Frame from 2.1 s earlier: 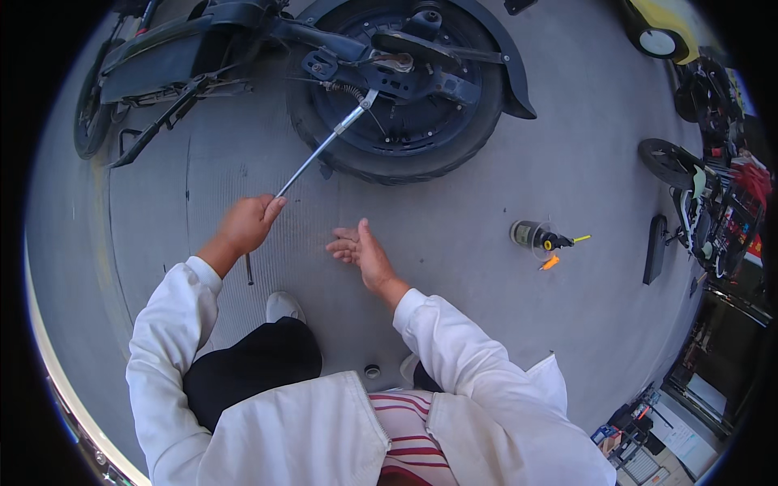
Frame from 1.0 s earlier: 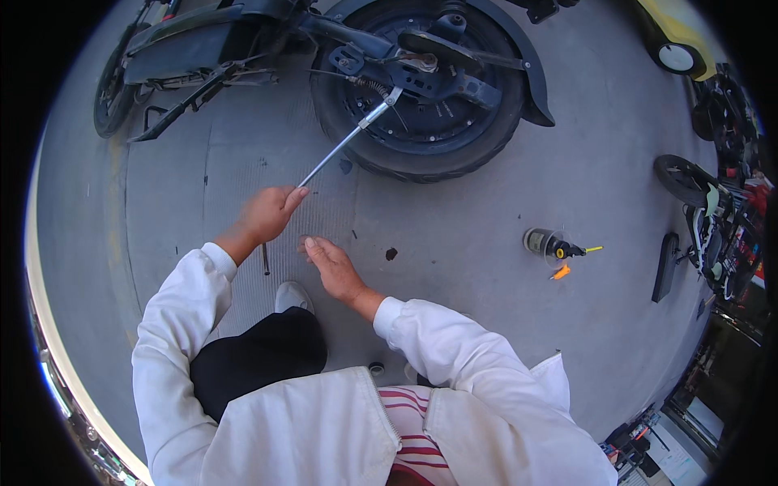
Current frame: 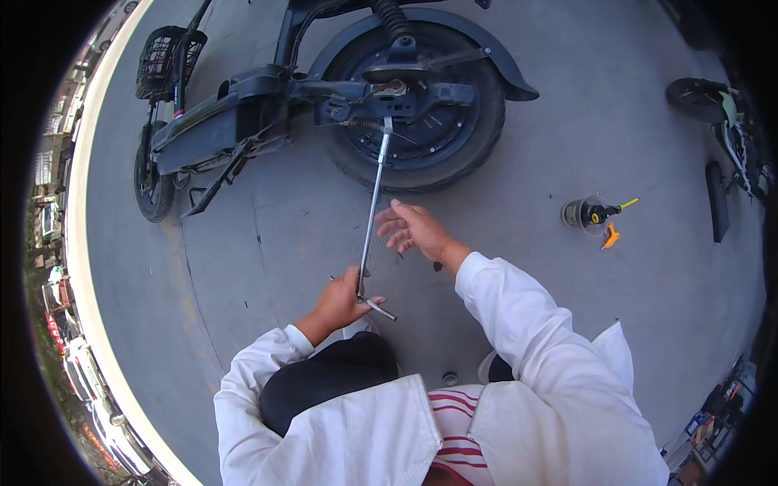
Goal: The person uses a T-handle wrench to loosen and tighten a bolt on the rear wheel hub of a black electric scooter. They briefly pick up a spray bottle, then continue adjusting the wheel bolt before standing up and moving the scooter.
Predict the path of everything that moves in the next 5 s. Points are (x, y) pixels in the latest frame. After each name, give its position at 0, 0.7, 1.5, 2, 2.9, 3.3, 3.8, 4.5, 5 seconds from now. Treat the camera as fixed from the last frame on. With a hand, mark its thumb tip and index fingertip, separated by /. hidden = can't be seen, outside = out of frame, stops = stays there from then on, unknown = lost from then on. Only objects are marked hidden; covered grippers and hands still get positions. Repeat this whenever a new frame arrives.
silver T-handle socket wrench: (372, 216) (370, 218) (373, 211) (373, 211) (374, 209) (346, 213) (385, 215) (362, 215) (373, 220)
left hand: (381, 301)/(363, 276) (375, 287)/(362, 274) (374, 288)/(363, 273) (372, 288)/(360, 273) (373, 285)/(362, 270) (327, 264)/(324, 260) (382, 297)/(373, 278) (352, 262)/(342, 275) (378, 275)/(368, 291)
right hand: (395, 202)/(381, 221) (458, 163)/(453, 175) (493, 132)/(487, 144) (456, 178)/(446, 188) (409, 223)/(400, 237) (430, 192)/(421, 210) (362, 225)/(363, 246) (370, 209)/(362, 228) (388, 215)/(385, 231)

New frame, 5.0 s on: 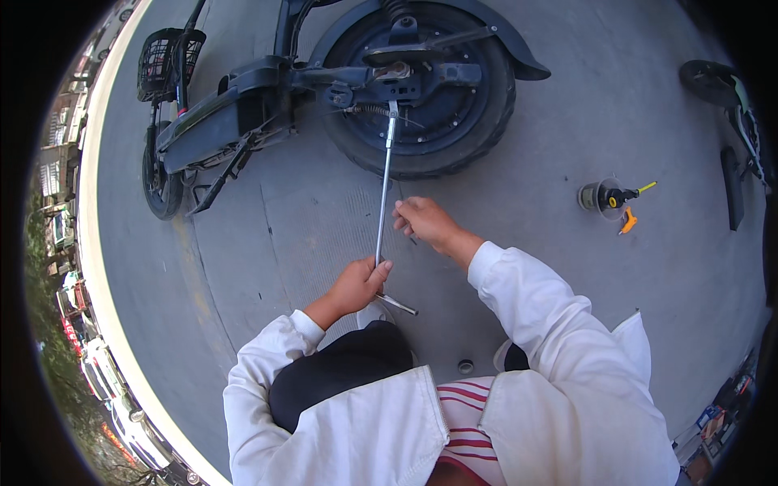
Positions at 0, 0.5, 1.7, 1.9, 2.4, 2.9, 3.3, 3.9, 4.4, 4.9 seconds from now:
silver T-handle socket wrench: (383, 207) (360, 195) (353, 185) (356, 180) (388, 191) (413, 249) (448, 275) (556, 221) stops
black spray bottle with yellow nozzle in a clear cup: (605, 198) (605, 198) (605, 198) (605, 198) (607, 199) (604, 189) (541, 198) (466, 162) (506, 116) (498, 107)
left hand: (390, 263)/(379, 279) (354, 248)/(341, 251) (344, 239)/(331, 240) (344, 238)/(328, 239) (395, 255)/(389, 272) (418, 304)/(412, 319) (433, 318)/(421, 313) (490, 202)/(459, 171) (537, 144)/(504, 127) (529, 131)/(501, 124)
right hand: (398, 201)/(395, 217) (411, 201)/(408, 216) (446, 241)/(455, 248) (520, 251)/(527, 257) (595, 201)/(625, 192) (594, 187)/(615, 172) (537, 211)/(536, 160) (492, 165)/(459, 118) (530, 114)/(481, 82) (517, 100)/(464, 74)

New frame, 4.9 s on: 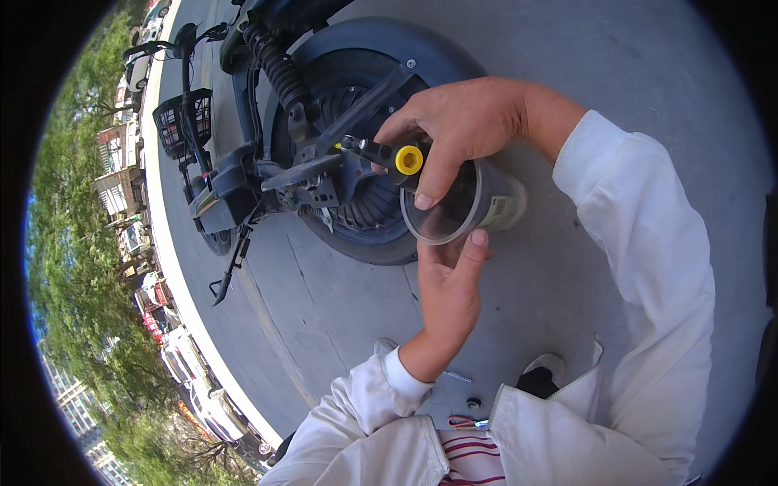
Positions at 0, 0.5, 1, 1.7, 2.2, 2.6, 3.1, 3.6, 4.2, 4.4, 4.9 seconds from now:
silver T-handle socket wrench: (456, 375) (456, 375) (456, 375) (454, 322) (359, 330) (339, 311) (341, 311) (336, 293) (346, 318) (324, 292) (344, 322)
black spray bottle with yellow nozzle in a clear cup: (440, 188) (439, 193) (524, 244) (645, 238) (646, 235) stops
left hand: (474, 230)/(453, 206) (471, 232)/(453, 206) (475, 310)/(470, 290) (447, 347)/(443, 341) (352, 338)/(355, 355) (340, 320)/(348, 340) (343, 318)/(351, 337) (338, 303)/(343, 321) (356, 308)/(358, 332) (327, 293)/(329, 311) (361, 304)/(366, 329)
right hand: (432, 205)/(388, 150) (429, 211)/(388, 152) (525, 266)/(479, 191) (640, 238)/(670, 207) (623, 270)/(675, 227) (653, 274)/(678, 253) (662, 278)/(669, 258) (651, 277)/(651, 260) (579, 296)/(571, 289) (560, 303)/(552, 299) (553, 302)/(548, 301)

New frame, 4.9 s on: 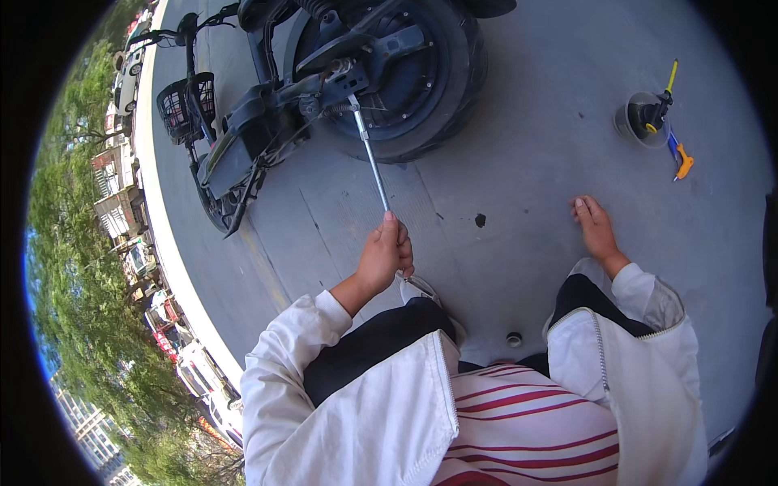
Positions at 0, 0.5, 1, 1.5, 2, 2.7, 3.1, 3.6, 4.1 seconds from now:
silver T-handle socket wrench: (379, 185) (377, 185) (359, 187) (353, 183) (350, 183) (365, 184) (348, 186) stops
left hand: (387, 210)/(393, 242) (382, 210)/(388, 241) (370, 205)/(374, 232) (359, 202)/(363, 225) (354, 199)/(360, 223) (373, 199)/(380, 226) (352, 197)/(355, 221) (358, 198)/(362, 223) (370, 195)/(373, 223)

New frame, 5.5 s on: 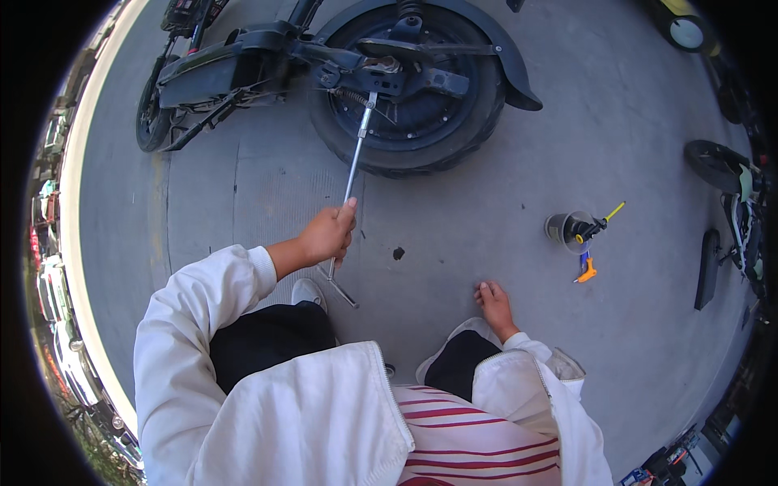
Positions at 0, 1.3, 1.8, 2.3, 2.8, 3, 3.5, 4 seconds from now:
silver T-handle socket wrench: (350, 182) (312, 170) (309, 169) (304, 169) (305, 170) (326, 171) (320, 172) (319, 171)
left hand: (352, 196)/(344, 230) (312, 176)/(300, 202) (309, 178)/(294, 204) (315, 176)/(300, 204) (317, 177)/(301, 205) (328, 182)/(315, 213) (326, 180)/(314, 208) (323, 179)/(311, 205)

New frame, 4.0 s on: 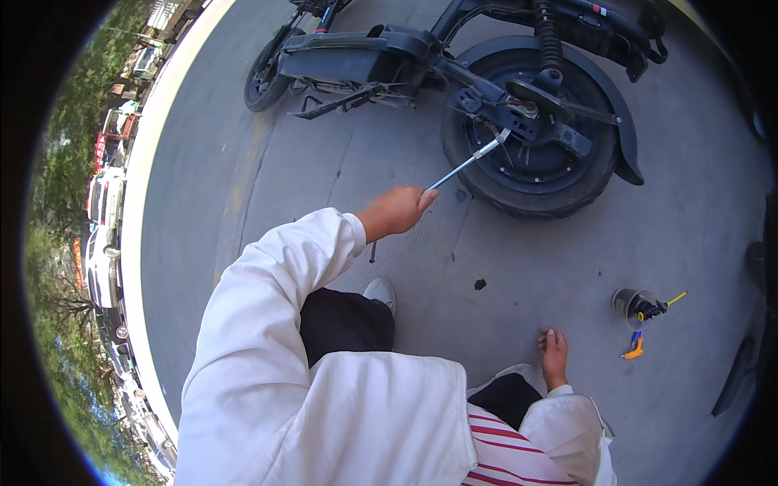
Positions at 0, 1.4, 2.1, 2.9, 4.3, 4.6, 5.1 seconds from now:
silver T-handle socket wrench: (435, 186) (456, 200) (431, 183) (423, 174) (443, 197) (420, 177) (447, 194)
left hand: (438, 195)/(418, 214) (457, 207)/(436, 230) (435, 191)/(412, 207) (425, 192)/(402, 208) (444, 211)/(422, 228) (421, 191)/(398, 204) (450, 214)/(429, 232)

